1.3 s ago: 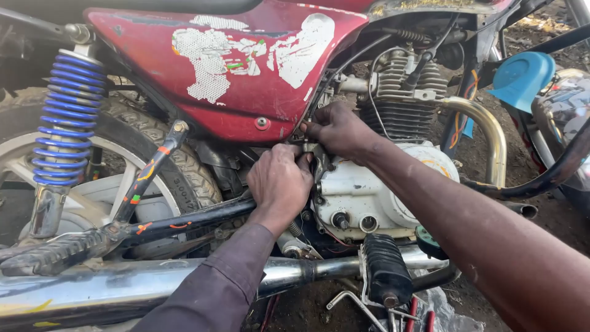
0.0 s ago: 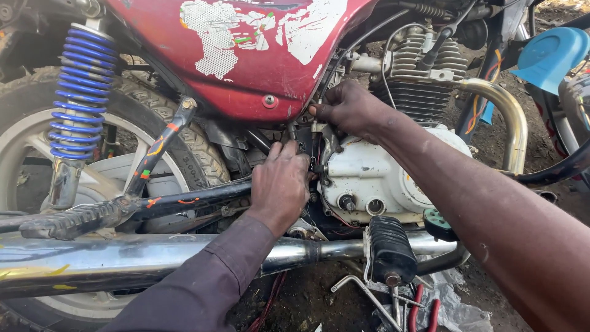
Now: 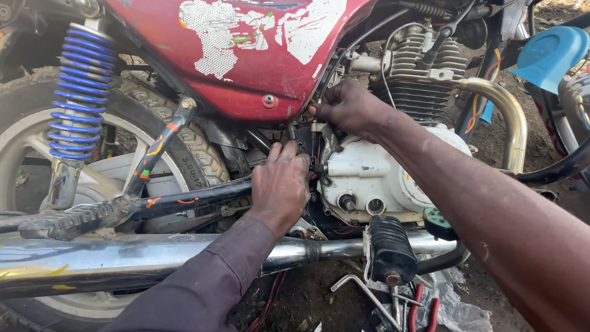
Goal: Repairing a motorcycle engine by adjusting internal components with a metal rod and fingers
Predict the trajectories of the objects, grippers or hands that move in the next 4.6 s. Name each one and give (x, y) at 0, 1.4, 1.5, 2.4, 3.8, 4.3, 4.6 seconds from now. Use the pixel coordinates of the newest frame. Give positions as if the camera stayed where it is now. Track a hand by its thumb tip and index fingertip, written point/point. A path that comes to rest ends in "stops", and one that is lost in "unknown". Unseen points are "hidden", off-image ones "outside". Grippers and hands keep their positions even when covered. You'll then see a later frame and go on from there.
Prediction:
left hand: (307, 176)/(303, 174) (307, 177)/(302, 174) (308, 178)/(302, 175) (310, 175)/(309, 165) (314, 150)/(311, 152) (320, 147)/(315, 147) (322, 159)/(318, 164)
right hand: (307, 112)/(317, 122) (314, 139)/(319, 144) (315, 139)/(320, 143) (312, 142)/(313, 147) (315, 96)/(321, 104) (347, 94)/(350, 104) (405, 199)/(410, 213)

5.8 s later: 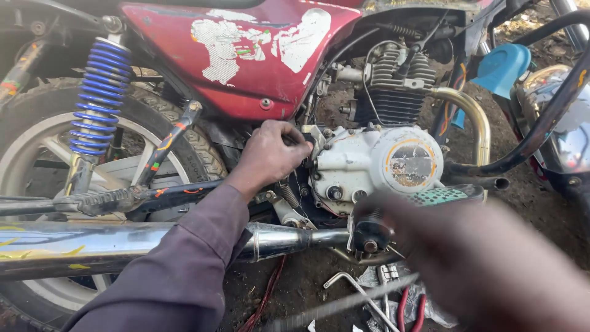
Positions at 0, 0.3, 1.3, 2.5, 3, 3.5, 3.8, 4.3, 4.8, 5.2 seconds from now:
metal T-handle wrench with ribbed crossbar: (355, 300) (440, 114) (360, 90) (361, 122) (369, 104) (389, 112) (386, 107) (383, 102) (406, 105) (409, 112)
left hand: (311, 145)/(307, 149) (355, 142)/(374, 124) (322, 147)/(330, 141) (347, 141)/(354, 145) (363, 153)/(351, 129) (359, 129)/(326, 136) (364, 138)/(367, 133) (365, 153)/(375, 117) (373, 142)/(335, 127) (357, 139)/(359, 137)
right hand: (400, 233)/(363, 212) (481, 27)/(446, 35) (398, 57)/(354, 51) (352, 138)/(357, 131) (343, 124)/(355, 114) (338, 130)/(359, 126) (346, 133)/(347, 120) (349, 125)/(351, 115) (355, 119)/(363, 121) (346, 124)/(355, 111)

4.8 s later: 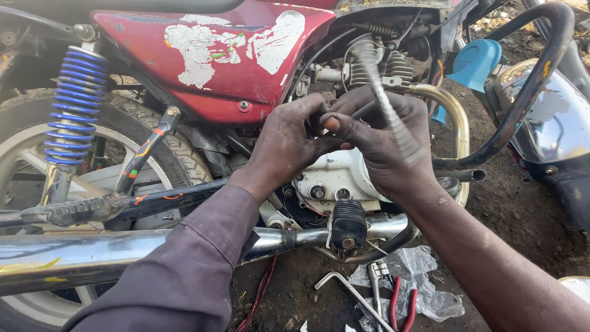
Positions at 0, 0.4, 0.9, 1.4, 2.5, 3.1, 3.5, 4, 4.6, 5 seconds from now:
metal T-handle wrench with ribbed crossbar: (376, 105) (381, 112) (347, 110) (346, 102) (372, 96) (380, 106) (345, 149) (312, 187) (296, 194) (290, 192)
left hand: (351, 143)/(312, 129) (336, 141)/(337, 138) (326, 146)/(344, 113) (343, 140)/(328, 136) (315, 145)/(317, 135) (312, 147)/(308, 151) (315, 147)/(318, 150) (299, 196)/(300, 161) (296, 191)/(295, 191) (282, 185)/(283, 199)
right hand: (326, 121)/(336, 123) (318, 127)/(327, 113) (322, 129)/(322, 122) (318, 131)/(325, 116) (333, 109)/(331, 100) (342, 117)/(341, 114) (306, 170)/(303, 166) (304, 195)/(276, 175) (283, 193)/(290, 187) (276, 219)/(276, 190)

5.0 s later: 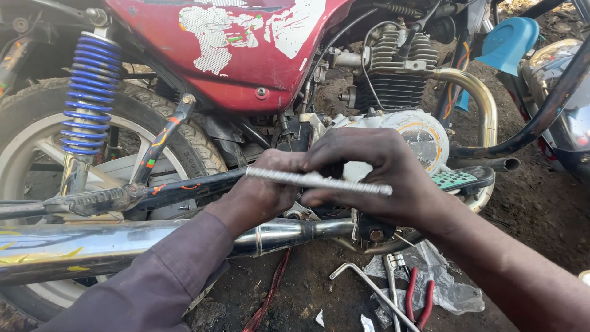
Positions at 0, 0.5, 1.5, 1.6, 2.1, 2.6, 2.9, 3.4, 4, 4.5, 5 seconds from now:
metal T-handle wrench with ribbed crossbar: (315, 181) (310, 171) (287, 163) (291, 160) (319, 231) (303, 160) (303, 155) (302, 122) (284, 190) (301, 196) (308, 148)
left hand: (304, 174)/(305, 188) (305, 178)/(293, 189) (321, 152)/(327, 143) (326, 139)/(331, 126) (390, 155)/(361, 139) (313, 174)/(311, 185) (323, 167)/(291, 190) (329, 153)/(323, 159) (308, 187)/(313, 186) (314, 175)/(297, 184) (318, 166)/(309, 179)
right hand: (305, 208)/(304, 178) (334, 149)/(293, 176) (322, 201)/(313, 193) (309, 164)/(307, 176) (268, 246)/(323, 238) (332, 169)/(309, 141) (311, 162)/(285, 138) (294, 111)/(269, 94) (255, 196)/(283, 185) (266, 192)/(276, 200) (320, 151)/(299, 148)

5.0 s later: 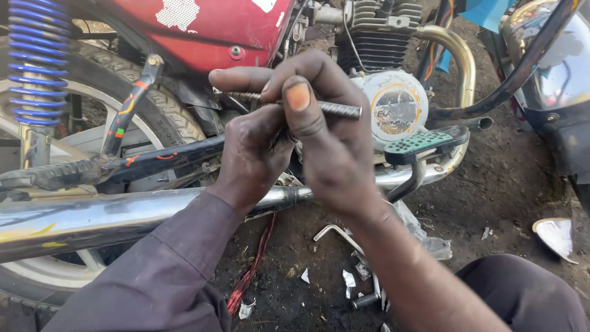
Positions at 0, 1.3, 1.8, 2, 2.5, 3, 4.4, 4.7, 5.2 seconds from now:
metal T-handle wrench with ribbed crossbar: (288, 104) (271, 161) (321, 177) (312, 161) (294, 127) (307, 83) (286, 106) (303, 152) (265, 110)
left hand: (299, 127)/(291, 141) (329, 97)/(326, 118) (309, 150)/(291, 163) (292, 116)/(297, 122) (303, 140)/(304, 144) (333, 98)/(336, 95) (302, 132)/(300, 128) (306, 139)/(275, 166) (286, 140)/(266, 160)
right hand: (298, 98)/(278, 100) (223, 170)/(244, 161) (315, 154)/(310, 191) (327, 107)/(315, 165) (322, 50)/(298, 126) (286, 71)/(284, 62) (285, 8)/(282, 81) (281, 94)/(264, 94) (281, 101)/(284, 106)

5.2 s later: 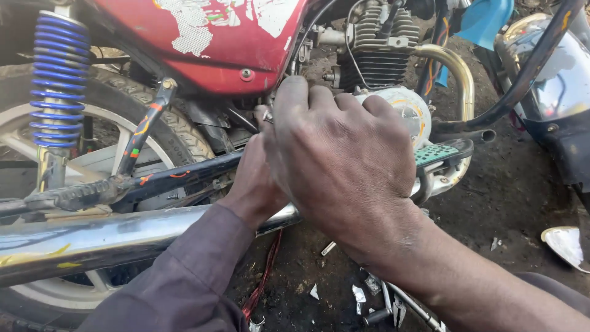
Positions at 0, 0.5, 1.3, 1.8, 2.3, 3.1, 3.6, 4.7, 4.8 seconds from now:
metal T-handle wrench with ribbed crossbar: (281, 124) (280, 174) (323, 128) hidden hidden (321, 117) (250, 129) (350, 119) (379, 99)
left hand: (299, 152)/(280, 172) (307, 161)/(291, 167) (309, 152)/(334, 123) (321, 143)/(324, 120) (314, 148)/(311, 147) (291, 153)/(302, 149) (294, 151)/(301, 154) (292, 154)/(295, 140) (286, 140)/(283, 140)
right hand: (299, 115)/(302, 120) (232, 211)/(248, 181) (313, 59)/(312, 73) (292, 128)/(278, 128) (257, 180)/(286, 164) (260, 28)/(257, 82) (235, 119)/(265, 122) (344, 70)/(334, 115) (420, 11)/(399, 97)

